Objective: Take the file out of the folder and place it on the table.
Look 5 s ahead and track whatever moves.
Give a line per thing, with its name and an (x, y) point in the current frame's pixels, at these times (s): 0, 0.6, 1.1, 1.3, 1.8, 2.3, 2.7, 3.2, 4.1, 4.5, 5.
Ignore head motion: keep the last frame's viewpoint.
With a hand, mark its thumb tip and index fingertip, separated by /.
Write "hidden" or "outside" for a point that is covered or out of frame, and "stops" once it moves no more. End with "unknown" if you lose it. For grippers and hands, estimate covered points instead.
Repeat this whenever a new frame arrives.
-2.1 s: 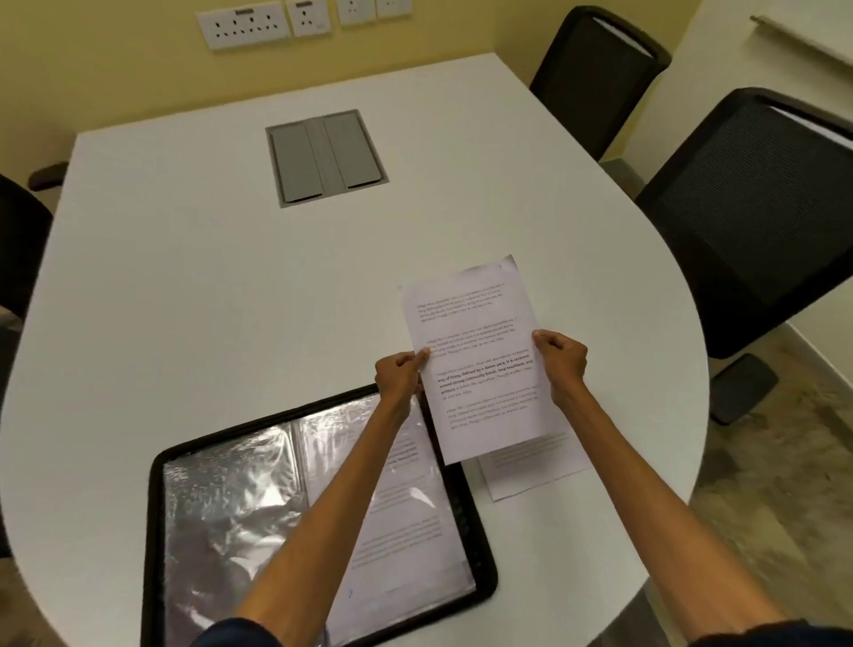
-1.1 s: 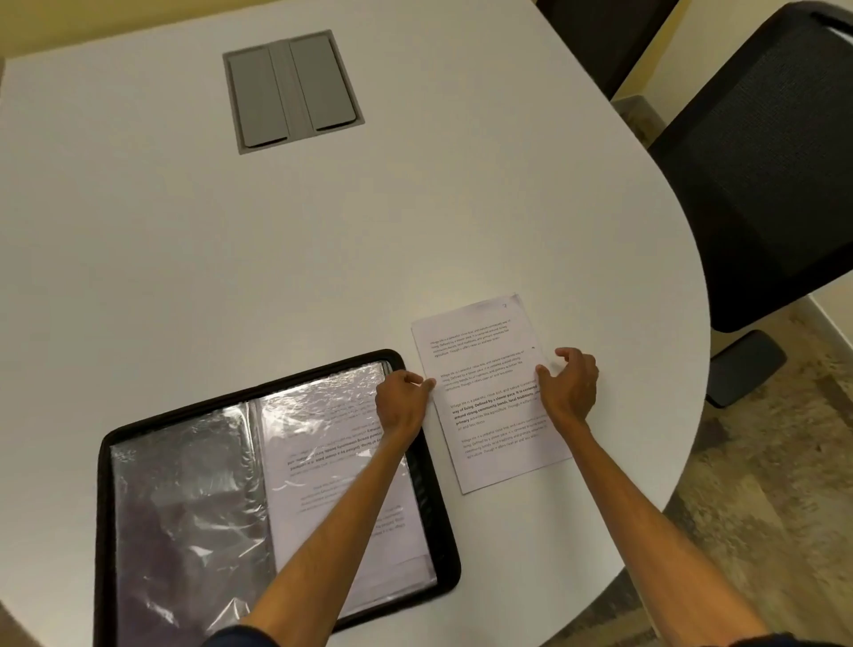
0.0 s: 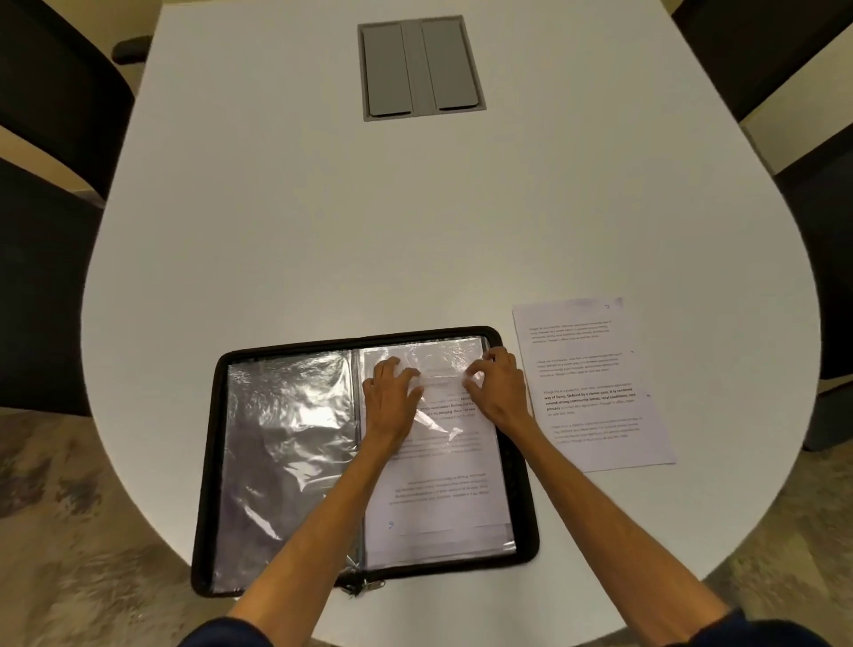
printed paper sheet: (437, 451) (437, 451) (437, 451) (437, 451) (437, 451) (437, 451) (437, 451) (435, 448) (411, 381) (384, 319) (397, 200)
clear plastic sleeve: (437, 448) (426, 452) (281, 455) (282, 471) (289, 471) (290, 455) stops
left hand: (420, 386)/(416, 372) (410, 410)/(397, 433) (233, 447)/(231, 467) (218, 469)/(215, 460) (261, 441)/(264, 418) (373, 385)/(379, 351) (392, 388)/(390, 346) (389, 388)/(398, 369) (383, 314)/(352, 295) (347, 264)/(323, 250) (342, 201)/(328, 191)
right hand: (465, 379)/(468, 373) (403, 366)/(409, 345) (325, 380)/(345, 370) (316, 449)/(315, 424) (367, 400)/(367, 385) (450, 380)/(451, 346) (447, 366)/(455, 346) (446, 364)/(452, 346) (430, 288)/(431, 289) (415, 259)/(424, 251) (453, 212)/(453, 213)

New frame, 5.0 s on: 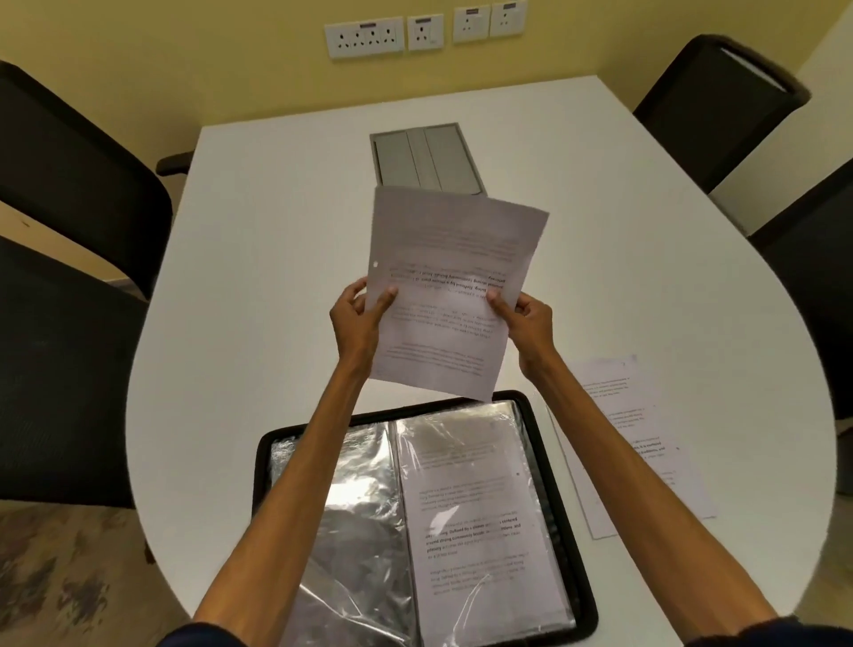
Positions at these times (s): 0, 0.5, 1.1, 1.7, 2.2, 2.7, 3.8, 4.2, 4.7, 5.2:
printed paper sheet: (446, 291) (507, 369) (571, 408) (624, 409) (623, 444) stops
clear plastic sleeve: (482, 520) (482, 520) (482, 520) (482, 520) (482, 520) (482, 520) (484, 520) (474, 520) (349, 549) (335, 550)
left hand: (392, 291)/(376, 283) (468, 338)/(455, 353) (512, 371)/(480, 326) (572, 421)/(568, 427) (578, 451)/(578, 461) (556, 431)/(548, 437) (471, 464)/(451, 426) (485, 467)/(440, 439) (302, 503)/(283, 476) (283, 557)/(274, 514)
right hand: (489, 295)/(487, 295) (561, 318)/(623, 291) (599, 385)/(605, 391) (669, 406)/(670, 408) (666, 440)/(677, 447) (648, 426)/(664, 416) (489, 447)/(485, 437) (441, 434)/(467, 391) (367, 468)/(367, 457) (355, 538)/(347, 500)

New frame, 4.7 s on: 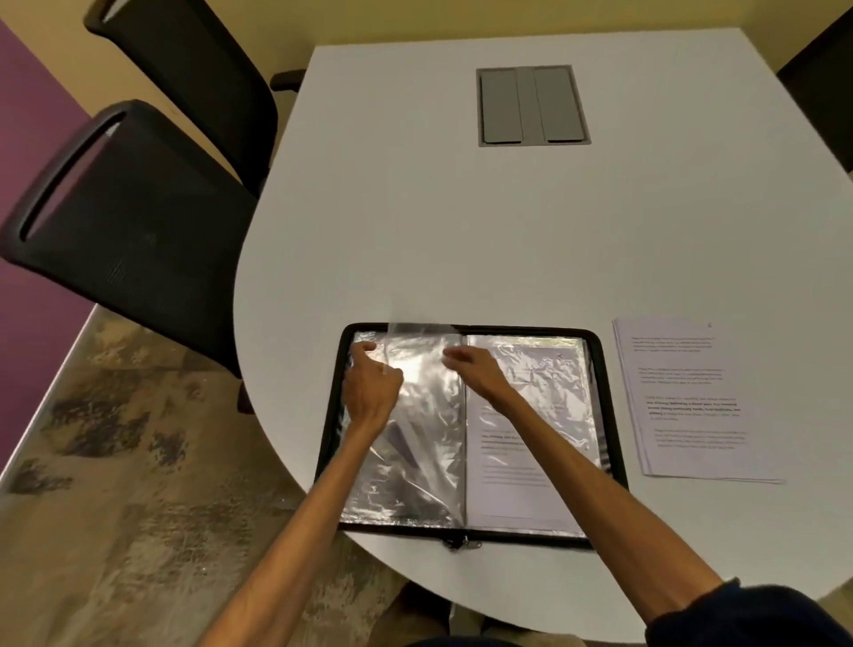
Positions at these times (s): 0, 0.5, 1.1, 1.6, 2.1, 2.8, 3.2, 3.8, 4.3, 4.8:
printed paper sheet: (530, 435) (530, 435) (530, 435) (530, 435) (532, 435) (527, 337) (534, 285) (603, 212) (693, 341) (680, 401)
clear plastic sleeve: (420, 420) (401, 428) stops
left hand: (387, 373)/(373, 348) (357, 422)/(354, 386) (480, 359)/(483, 336) (499, 385)/(494, 343) (504, 366)/(499, 356) (501, 289)/(476, 285) (498, 256)/(495, 269) (550, 206)/(546, 206) (635, 330)/(631, 340) (622, 379)/(622, 388)
right hand: (444, 360)/(443, 354) (419, 423)/(414, 393) (546, 362)/(550, 345) (562, 356)/(558, 348) (551, 353)/(551, 353) (561, 260)/(561, 262) (581, 235)/(593, 223) (662, 225)/(657, 230) (759, 339)/(759, 341) (734, 402)/(738, 403)

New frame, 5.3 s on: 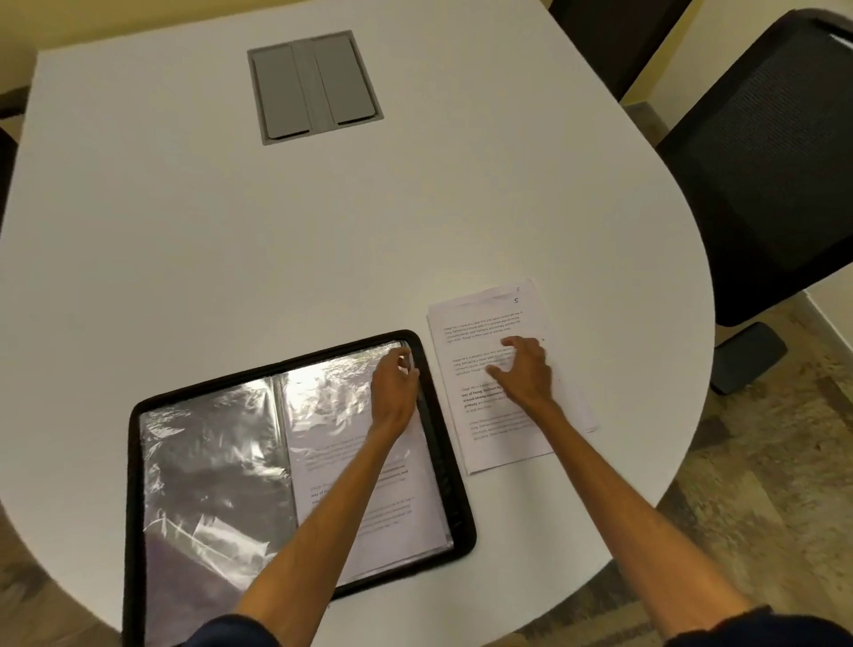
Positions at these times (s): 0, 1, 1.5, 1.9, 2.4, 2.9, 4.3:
clear plastic sleeve: (367, 464) (361, 467) (330, 477) (218, 500) (211, 512) (212, 516) (211, 497)
left hand: (413, 371)/(411, 353) (345, 429)/(302, 393) (305, 445)/(265, 429) (168, 498)/(129, 486) (133, 536)/(105, 519) (193, 483)/(185, 462) (314, 414)/(312, 381)
right hand: (486, 370)/(502, 346) (359, 404)/(365, 375) (293, 384)/(297, 353) (254, 411)/(276, 382) (239, 496)/(237, 445) (266, 444)/(269, 413) (363, 380)/(363, 366)

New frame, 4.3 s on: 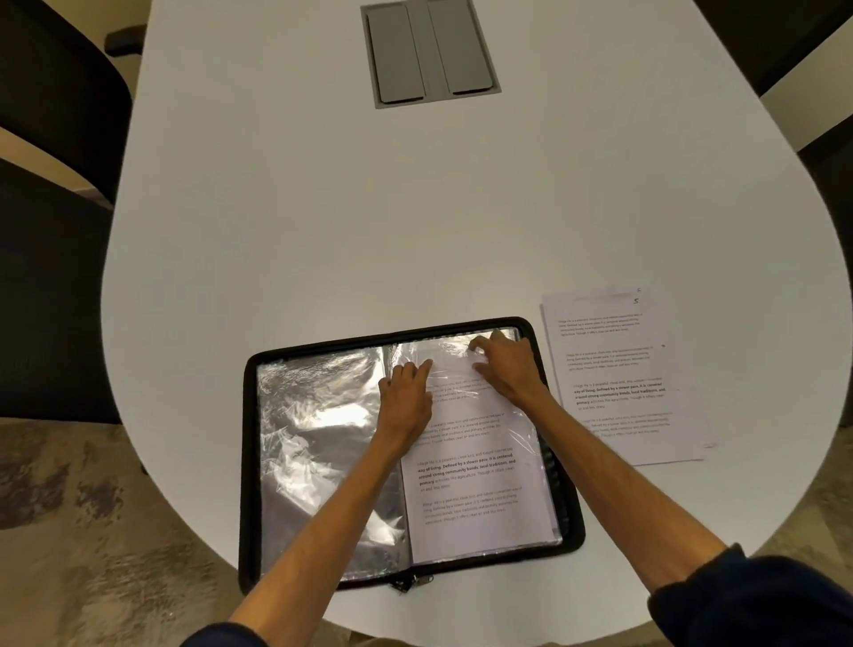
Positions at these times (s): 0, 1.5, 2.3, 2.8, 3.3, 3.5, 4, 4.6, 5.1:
printed paper sheet: (477, 447) (421, 292) (528, 260) (614, 355) (611, 378) stops
left hand: (427, 390)/(426, 357) (394, 255)/(391, 257) (475, 257)/(475, 256) (556, 345)/(555, 353) (560, 374)/(561, 385) (557, 377)/(558, 388) (521, 372)/(502, 348) (466, 413)/(453, 388) (464, 425)/(442, 395)
right hand: (474, 362)/(473, 348) (453, 244)/(475, 214) (589, 255)/(583, 254) (683, 343)/(684, 339) (669, 367)/(673, 361) (664, 368)/(673, 359) (573, 378)/(583, 344) (499, 392)/(501, 377) (480, 406)/(491, 398)

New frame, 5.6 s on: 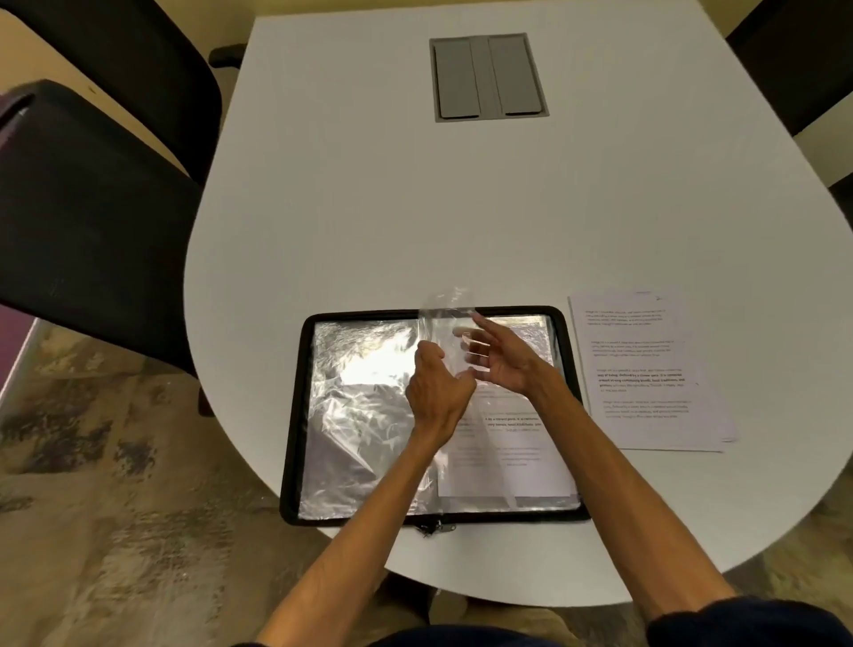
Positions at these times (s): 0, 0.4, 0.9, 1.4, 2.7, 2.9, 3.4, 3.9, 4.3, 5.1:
printed paper sheet: (504, 414) (504, 414) (504, 414) (504, 414) (504, 414) (504, 414) (503, 390) (496, 327) (487, 283) (552, 209)
clear plastic sleeve: (464, 398) (374, 415) stops
left hand: (464, 372)/(442, 360) (349, 374)/(347, 360) (314, 408)/(302, 380) (391, 421)/(373, 381) (454, 355)/(457, 327) (454, 358)/(458, 333) (455, 315)/(438, 298) (454, 289)/(435, 278) (449, 240)/(424, 224) (495, 211)/(493, 221)
right hand: (469, 318)/(451, 337) (393, 371)/(390, 362) (359, 423)/(354, 394) (399, 419)/(397, 376) (518, 326)/(512, 325) (509, 339)/(510, 326) (525, 299)/(515, 302) (511, 251)/(512, 240) (524, 261)/(525, 263) (604, 222)/(596, 234)

